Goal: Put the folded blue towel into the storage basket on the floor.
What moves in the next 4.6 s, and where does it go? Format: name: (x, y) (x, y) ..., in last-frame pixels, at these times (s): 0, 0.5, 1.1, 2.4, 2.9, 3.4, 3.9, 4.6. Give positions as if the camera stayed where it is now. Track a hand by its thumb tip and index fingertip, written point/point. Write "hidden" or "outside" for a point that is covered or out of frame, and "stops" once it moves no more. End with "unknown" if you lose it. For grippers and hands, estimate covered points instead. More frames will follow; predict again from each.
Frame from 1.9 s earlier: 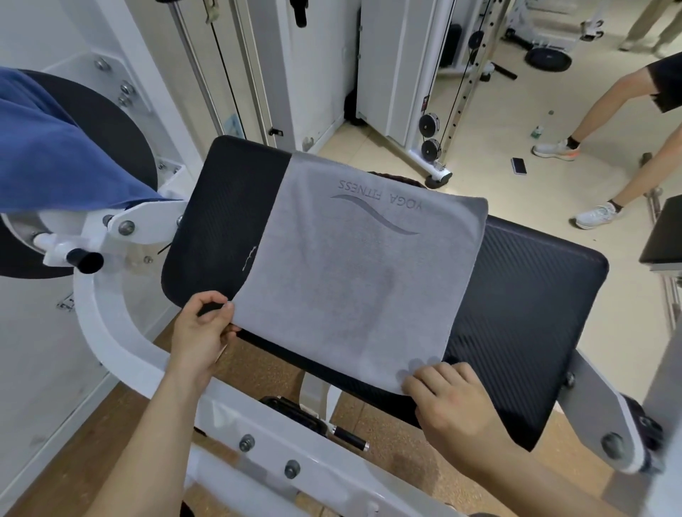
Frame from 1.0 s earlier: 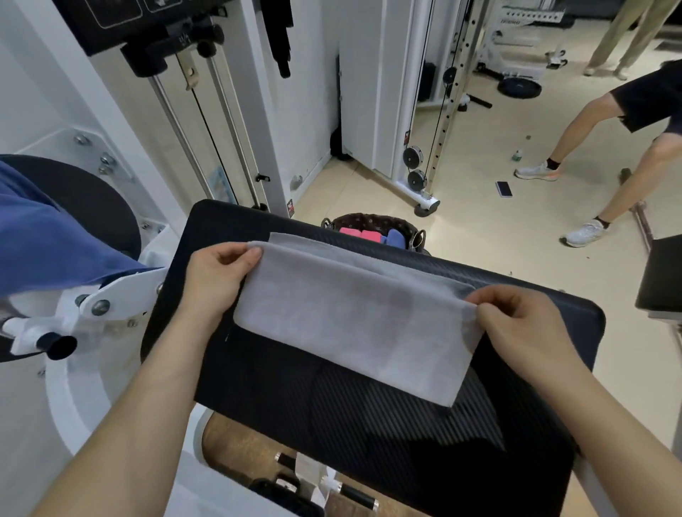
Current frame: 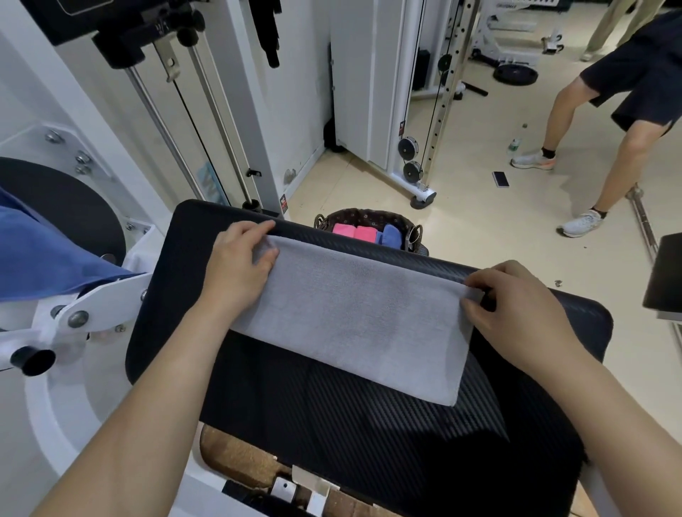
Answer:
gray towel: (357, 318) (332, 278) (304, 331) (330, 351) (333, 330) (331, 367) (330, 350) (330, 351)
left hand: (273, 244)/(270, 216) (213, 240)/(220, 231) (311, 464)/(322, 449) (253, 435)/(233, 408) (256, 439)/(269, 395) (276, 436)/(276, 443) (307, 286)/(311, 289) (309, 286)/(306, 275)
right hand: (468, 297)/(461, 284) (440, 229)/(430, 232) (388, 237)/(372, 244) (282, 455)/(296, 390) (305, 444)/(294, 432) (307, 467)/(314, 461) (359, 296)/(361, 290) (355, 316)/(346, 293)

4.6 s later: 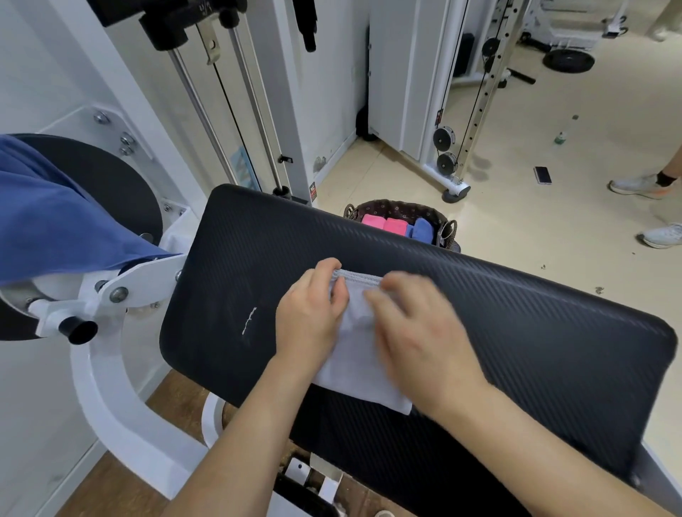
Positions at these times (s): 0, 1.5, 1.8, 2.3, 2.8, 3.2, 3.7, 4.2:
gray towel: (358, 346) (367, 372) (373, 431) (364, 412) (368, 405) (369, 400) (399, 478) outside
left hand: (340, 279)/(336, 267) (348, 438)/(356, 423) (358, 501)/(363, 460) (326, 413)/(325, 404) (341, 427)/(347, 401) (337, 425)/(346, 397) (421, 468)/(399, 427) outside
right hand: (387, 313)/(379, 289) (410, 438)/(404, 409) (428, 470)/(412, 453) (409, 390)/(413, 380) (420, 399)/(402, 385) (426, 412)/(406, 384) (406, 476)/(380, 391) outside

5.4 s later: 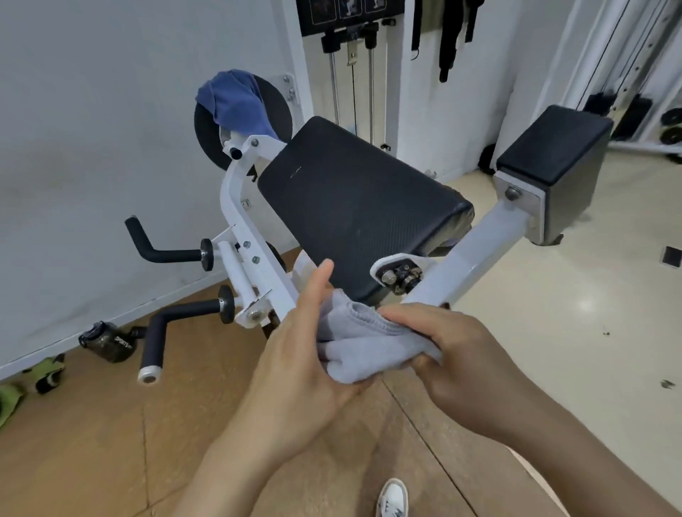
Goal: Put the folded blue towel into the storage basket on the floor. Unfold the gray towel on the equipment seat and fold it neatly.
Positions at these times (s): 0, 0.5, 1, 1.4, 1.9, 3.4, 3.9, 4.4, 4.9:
gray towel: (368, 341) (582, 387) outside (644, 170) (517, 154) (415, 203) (416, 201) (404, 202) (404, 202)
left hand: (378, 370)/(334, 262) (588, 375)/(580, 349) outside (620, 185)/(627, 159) (500, 149)/(495, 144) (417, 202)/(406, 202) (415, 203)/(400, 201) (406, 156)/(405, 157) (369, 90)/(365, 91)
right hand: (417, 362)/(368, 321) (628, 390)/(578, 363) outside (679, 161)/(664, 154) (532, 133)/(526, 133) (420, 192)/(412, 196) (422, 189)/(418, 190) (419, 138)/(414, 138) (387, 80)/(379, 77)

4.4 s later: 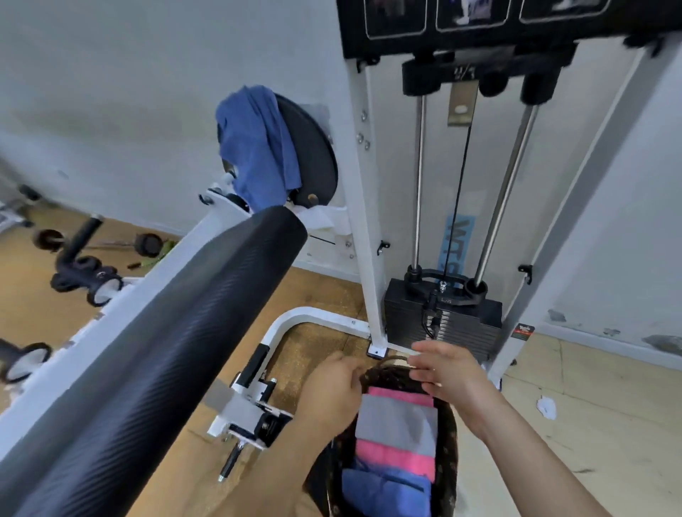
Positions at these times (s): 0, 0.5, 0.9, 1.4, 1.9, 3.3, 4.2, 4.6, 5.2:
blue towel: (258, 147) (258, 147) (258, 147) (251, 138) (226, 138) hidden hidden outside outside
left hand: (355, 371)/(369, 363) (237, 242)/(258, 231) (231, 211)/(240, 210) (245, 206)/(250, 201) (216, 190)/(210, 191) unknown
right hand: (417, 361)/(409, 350) (311, 235)/(296, 220) (243, 213)/(238, 190) (257, 217)/(248, 199) (241, 161)/(243, 178) unknown

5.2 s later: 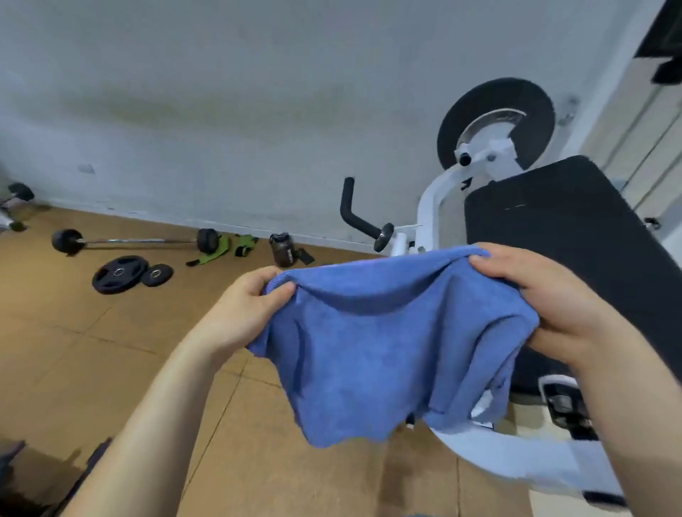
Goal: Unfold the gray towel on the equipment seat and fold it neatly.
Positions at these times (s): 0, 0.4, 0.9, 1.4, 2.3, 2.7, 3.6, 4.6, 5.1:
blue towel: (389, 341) (468, 289) (530, 253) (548, 248) (538, 216) (537, 214) (543, 211) (549, 204) (563, 214)
left hand: (293, 285)/(298, 298) (357, 220)/(358, 219) (493, 138)/(496, 136) (502, 201)/(503, 195) (483, 187)/(481, 188) (483, 183)/(482, 182) (498, 279)/(486, 281) (528, 265)/(512, 275) (546, 295)/(557, 290)
right hand: (468, 263)/(443, 271) (568, 253)/(560, 253) (625, 240)/(626, 243) (621, 202)/(620, 205) (605, 161)/(600, 163) (589, 155)/(596, 147) (526, 261)/(534, 259) (529, 266)/(548, 270) outside

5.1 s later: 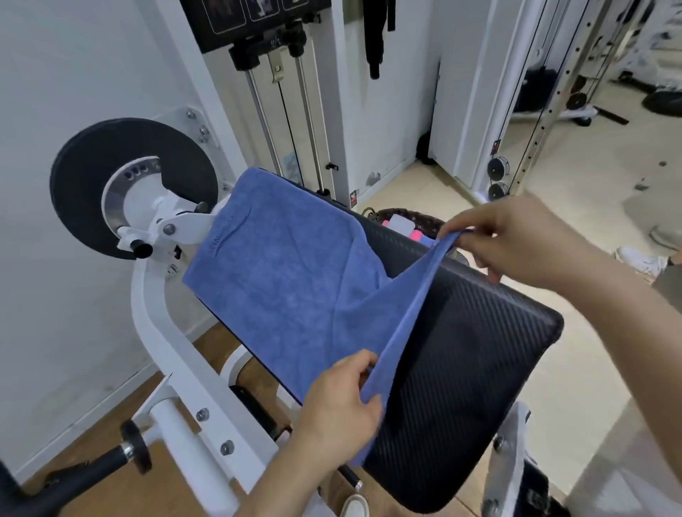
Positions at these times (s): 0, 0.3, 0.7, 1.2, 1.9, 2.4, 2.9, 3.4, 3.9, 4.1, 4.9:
blue towel: (307, 293) (347, 305) (361, 313) (360, 317) (297, 289) (262, 268) (264, 256) (267, 258) (244, 258) (218, 259) (268, 308)
left hand: (377, 389)/(381, 379) (429, 450)/(431, 409) (434, 482)/(443, 439) (405, 458)/(414, 462) (257, 376)/(258, 373) (180, 305)/(181, 300) (184, 279)/(185, 274) (189, 282)/(188, 276) (150, 270)/(151, 265) (121, 258)/(122, 250) (232, 192)/(230, 183)
right hand: (462, 236)/(439, 242) (537, 242)/(516, 253) (536, 304)/(542, 306) (530, 381)/(500, 367) (387, 220)/(371, 223) (264, 158)/(273, 173) (249, 161)/(253, 169) (253, 164)/(252, 170) (273, 164)/(264, 169) (289, 167)/(274, 177) (379, 295)/(382, 309)

